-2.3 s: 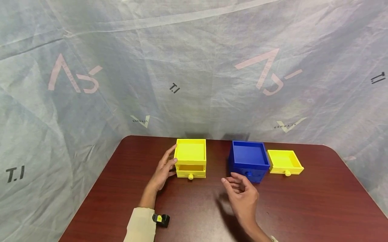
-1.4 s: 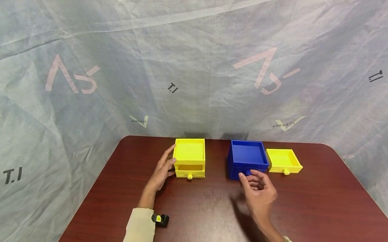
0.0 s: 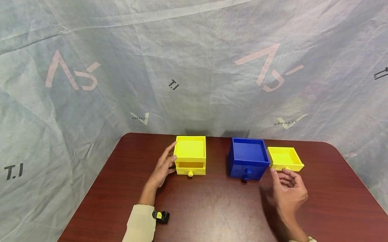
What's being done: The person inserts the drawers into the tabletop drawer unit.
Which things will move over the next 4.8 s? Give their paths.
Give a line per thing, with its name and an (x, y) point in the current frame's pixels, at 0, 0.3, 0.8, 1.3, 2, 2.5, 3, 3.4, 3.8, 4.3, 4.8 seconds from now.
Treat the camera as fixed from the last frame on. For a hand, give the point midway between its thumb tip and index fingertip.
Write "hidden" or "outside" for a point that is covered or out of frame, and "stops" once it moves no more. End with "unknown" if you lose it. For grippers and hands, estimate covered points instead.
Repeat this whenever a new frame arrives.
right hand: (279, 170) (285, 169) (292, 168) (295, 172) (297, 172) (294, 172) (292, 170) (291, 169) (289, 170) (286, 171) (286, 170)

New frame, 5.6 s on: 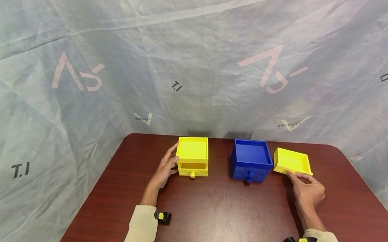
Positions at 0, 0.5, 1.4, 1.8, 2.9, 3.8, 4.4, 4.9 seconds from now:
yellow plastic drawer with knob: (292, 162) (294, 162) (294, 164) (295, 166) (301, 172) (302, 177) (298, 179) (293, 181)
right hand: (292, 173) (293, 174) (295, 176) (296, 179) (303, 186) (305, 192) (300, 195) (296, 196)

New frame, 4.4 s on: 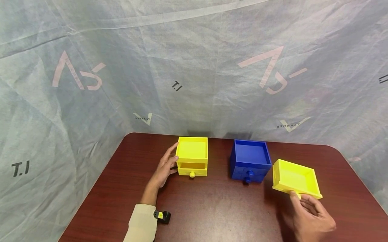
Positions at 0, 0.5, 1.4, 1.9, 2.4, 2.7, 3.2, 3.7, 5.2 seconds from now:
yellow plastic drawer with knob: (296, 179) (292, 182) (290, 190) (284, 192) (276, 194) (269, 193) (256, 192) (249, 191) (223, 188)
right hand: (299, 195) (294, 197) (294, 207) (290, 209) (281, 210) (274, 210) (262, 208) (254, 208) (225, 203)

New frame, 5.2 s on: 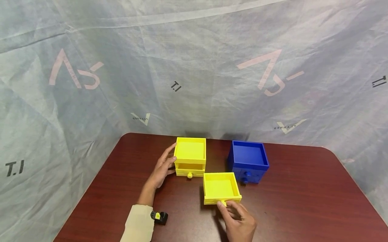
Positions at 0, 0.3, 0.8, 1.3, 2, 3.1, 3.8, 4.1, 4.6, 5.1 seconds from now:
yellow plastic drawer with knob: (221, 188) (218, 184) (217, 180) (217, 178) (211, 177) (203, 177) (197, 177) (194, 176) (190, 176) (188, 175)
right hand: (223, 204) (219, 199) (217, 194) (217, 192) (210, 192) (202, 193) (196, 193) (193, 193) (188, 193) (187, 191)

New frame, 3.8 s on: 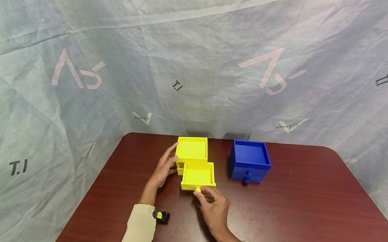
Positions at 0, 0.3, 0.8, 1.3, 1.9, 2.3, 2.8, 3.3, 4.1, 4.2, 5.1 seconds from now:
yellow plastic drawer with knob: (198, 176) (196, 176) (191, 176) (190, 174) (190, 174) (192, 173) (191, 174) (190, 173) stops
right hand: (197, 192) (195, 192) (190, 192) (188, 190) (188, 189) (190, 187) (189, 188) (187, 187) (187, 185) stops

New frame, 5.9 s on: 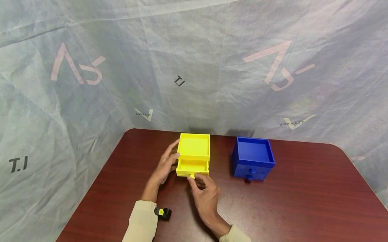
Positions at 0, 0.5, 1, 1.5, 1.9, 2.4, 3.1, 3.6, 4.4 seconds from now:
right hand: (191, 177) (191, 177) (191, 175) (191, 174) (192, 172) (192, 170) (192, 168) stops

